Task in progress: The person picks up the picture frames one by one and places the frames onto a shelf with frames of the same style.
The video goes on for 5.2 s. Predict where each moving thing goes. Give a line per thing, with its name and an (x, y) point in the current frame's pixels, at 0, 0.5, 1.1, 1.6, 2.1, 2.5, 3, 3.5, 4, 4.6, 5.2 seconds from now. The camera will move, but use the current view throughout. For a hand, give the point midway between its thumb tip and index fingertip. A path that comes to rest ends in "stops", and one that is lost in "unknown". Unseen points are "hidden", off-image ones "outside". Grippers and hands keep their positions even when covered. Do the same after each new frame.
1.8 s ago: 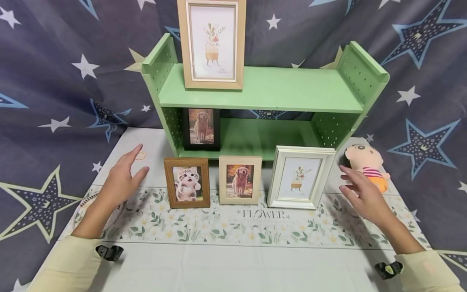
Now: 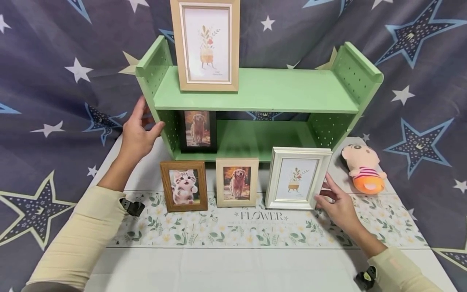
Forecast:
white picture frame with plant print: (298, 178) (298, 179) (300, 175) (301, 172) (306, 167) (310, 161) (316, 153) (319, 147) (320, 141) (326, 128) (331, 119)
right hand: (314, 184) (313, 184) (316, 181) (317, 179) (321, 174) (326, 168) (332, 160) (335, 155) (338, 150) (346, 138) (350, 130)

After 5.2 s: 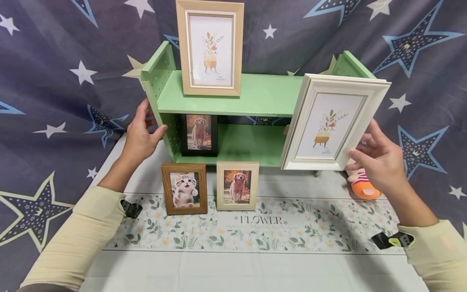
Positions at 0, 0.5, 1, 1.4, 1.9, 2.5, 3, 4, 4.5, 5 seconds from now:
white picture frame with plant print: (331, 124) (335, 114) (336, 102) (338, 92) (336, 77) (333, 69) (328, 62) (314, 57) (309, 55) (309, 56)
right hand: (350, 135) (353, 126) (355, 116) (357, 106) (354, 94) (350, 85) (347, 78) (333, 69) (327, 68) (327, 66)

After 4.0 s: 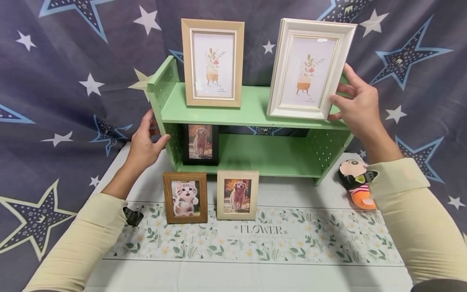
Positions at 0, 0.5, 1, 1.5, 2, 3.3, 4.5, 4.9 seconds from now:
right hand: (328, 82) (323, 80) (323, 78) (321, 77) (321, 77) (327, 91) (314, 125) (304, 142)

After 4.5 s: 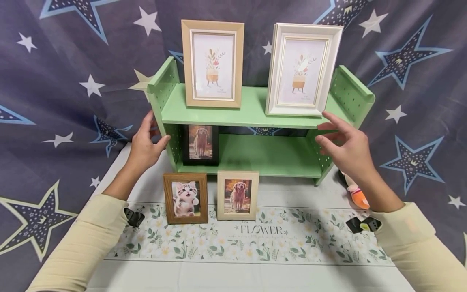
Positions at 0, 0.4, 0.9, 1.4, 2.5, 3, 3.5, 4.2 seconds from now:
right hand: (313, 125) (304, 142) (296, 154) (289, 161) (271, 173) (262, 185) (257, 188) (252, 189)

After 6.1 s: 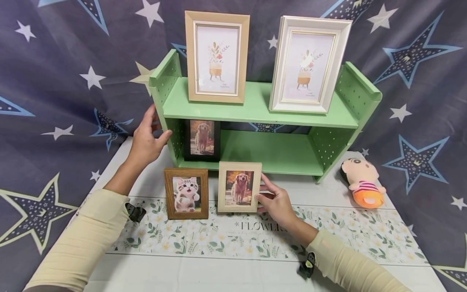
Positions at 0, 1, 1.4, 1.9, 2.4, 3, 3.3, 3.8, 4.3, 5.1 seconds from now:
small beige frame with dog photo: (239, 187) (248, 170) (248, 166) (247, 162) (246, 157) (246, 152) (246, 150) (245, 147) stops
right hand: (253, 183) (262, 166) (263, 163) (261, 159) (259, 154) (258, 148) (258, 147) (258, 144) (257, 141) (258, 139)

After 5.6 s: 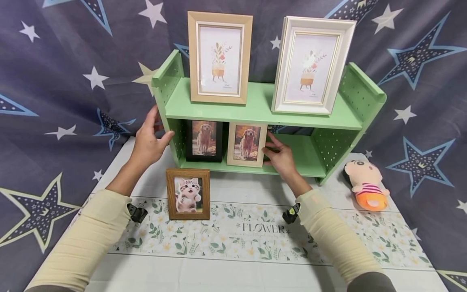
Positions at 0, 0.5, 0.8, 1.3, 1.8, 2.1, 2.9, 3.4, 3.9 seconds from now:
right hand: (260, 139) (263, 140) (263, 145) (254, 155) (247, 161) (242, 163) (226, 175) (216, 180) (209, 183)

